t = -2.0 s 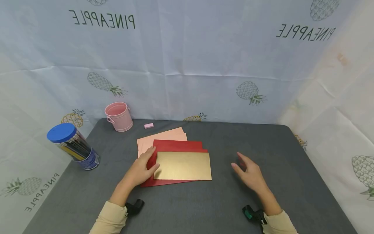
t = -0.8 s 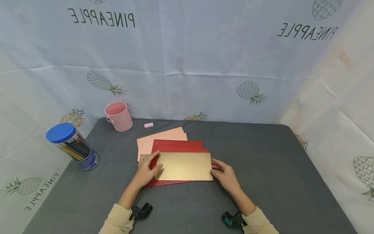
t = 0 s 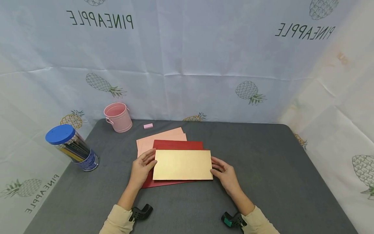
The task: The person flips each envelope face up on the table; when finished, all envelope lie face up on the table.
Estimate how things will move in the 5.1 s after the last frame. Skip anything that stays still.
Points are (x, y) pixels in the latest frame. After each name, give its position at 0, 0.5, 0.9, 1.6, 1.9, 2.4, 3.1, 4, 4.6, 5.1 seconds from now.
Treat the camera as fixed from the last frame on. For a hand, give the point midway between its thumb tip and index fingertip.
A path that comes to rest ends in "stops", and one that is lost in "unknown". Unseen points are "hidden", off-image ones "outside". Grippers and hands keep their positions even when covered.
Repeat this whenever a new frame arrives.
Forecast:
gold envelope: (183, 165) (183, 165) (184, 163) (190, 129) (198, 128) (203, 145) (202, 151) (244, 143) (251, 141) (251, 140)
left hand: (155, 156) (155, 157) (156, 154) (196, 142) (191, 141) (176, 141) (177, 147) (223, 139) (231, 138) (230, 137)
right hand: (211, 166) (211, 166) (212, 163) (211, 141) (192, 149) (219, 142) (227, 144) (267, 138) (273, 137) (274, 136)

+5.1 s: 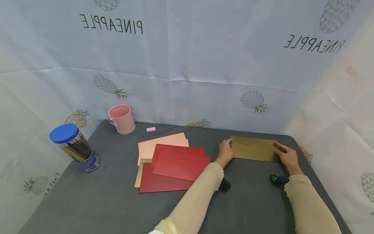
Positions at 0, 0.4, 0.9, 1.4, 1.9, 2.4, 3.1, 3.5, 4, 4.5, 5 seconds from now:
red envelope: (181, 166) (181, 166) (181, 166) (181, 166) (181, 166) (182, 167) (184, 165) (184, 164) (190, 156) (195, 137) (216, 146)
left hand: (233, 145) (233, 145) (218, 147) (170, 151) (157, 152) (160, 154) (159, 154) (160, 153) (160, 145) (208, 151) (193, 145)
right hand: (278, 146) (284, 146) (277, 148) (237, 162) (214, 168) (212, 168) (213, 166) (213, 166) (219, 158) (209, 149) (207, 152)

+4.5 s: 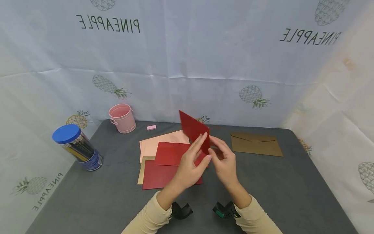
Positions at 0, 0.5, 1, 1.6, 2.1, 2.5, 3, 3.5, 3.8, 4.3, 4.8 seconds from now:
red envelope: (195, 131) (214, 140) (212, 143) (212, 151) (234, 157) (254, 158) (260, 152) stops
left hand: (208, 146) (193, 141) (186, 142) (186, 147) (210, 152) (230, 151) (236, 146) (236, 147) stops
right hand: (209, 144) (208, 147) (242, 141) (237, 147) (259, 154) (278, 155) (283, 149) (284, 151) (283, 151) (283, 151) (287, 149)

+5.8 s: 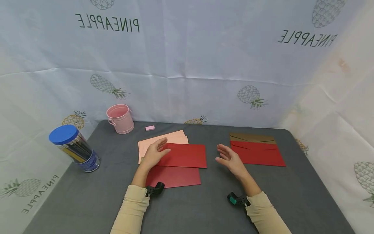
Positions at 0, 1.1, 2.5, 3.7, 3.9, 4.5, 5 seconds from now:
red envelope: (180, 155) (182, 152) (191, 135) (207, 141) (207, 144) (211, 150) (241, 169)
left hand: (168, 145) (157, 145) (185, 139) (181, 139) (181, 141) (184, 145) (214, 165)
right hand: (219, 153) (209, 154) (217, 142) (235, 139) (235, 141) (237, 145) (265, 164)

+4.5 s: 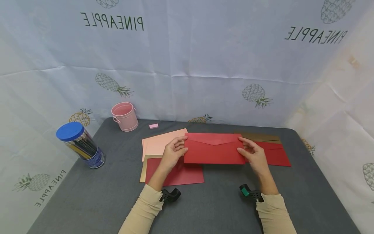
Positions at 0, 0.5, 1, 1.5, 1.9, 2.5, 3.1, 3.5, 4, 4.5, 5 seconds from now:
red envelope: (214, 149) (245, 169) (266, 166) (265, 163) stops
left hand: (188, 144) (217, 164) (239, 158) (240, 156) (241, 157) (240, 158) (232, 158) (194, 163) (152, 162) stops
right hand: (241, 144) (270, 164) (290, 164) (289, 160) (289, 160) (290, 161) (293, 159) (260, 164) (212, 172) (202, 171) (205, 167)

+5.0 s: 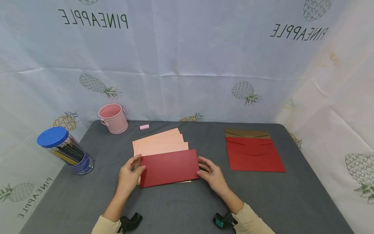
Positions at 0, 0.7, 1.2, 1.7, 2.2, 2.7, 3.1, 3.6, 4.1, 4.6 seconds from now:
dark red envelope: (170, 168) (179, 162) (183, 154) (194, 128) (205, 138) (205, 140) (204, 145) (206, 148) (240, 169) (260, 171)
left hand: (141, 162) (151, 158) (154, 151) (198, 144) (188, 141) (180, 140) (179, 143) (180, 146) (214, 166) (235, 166)
right hand: (197, 166) (206, 162) (209, 155) (199, 148) (196, 154) (231, 137) (231, 141) (233, 144) (266, 163) (285, 167)

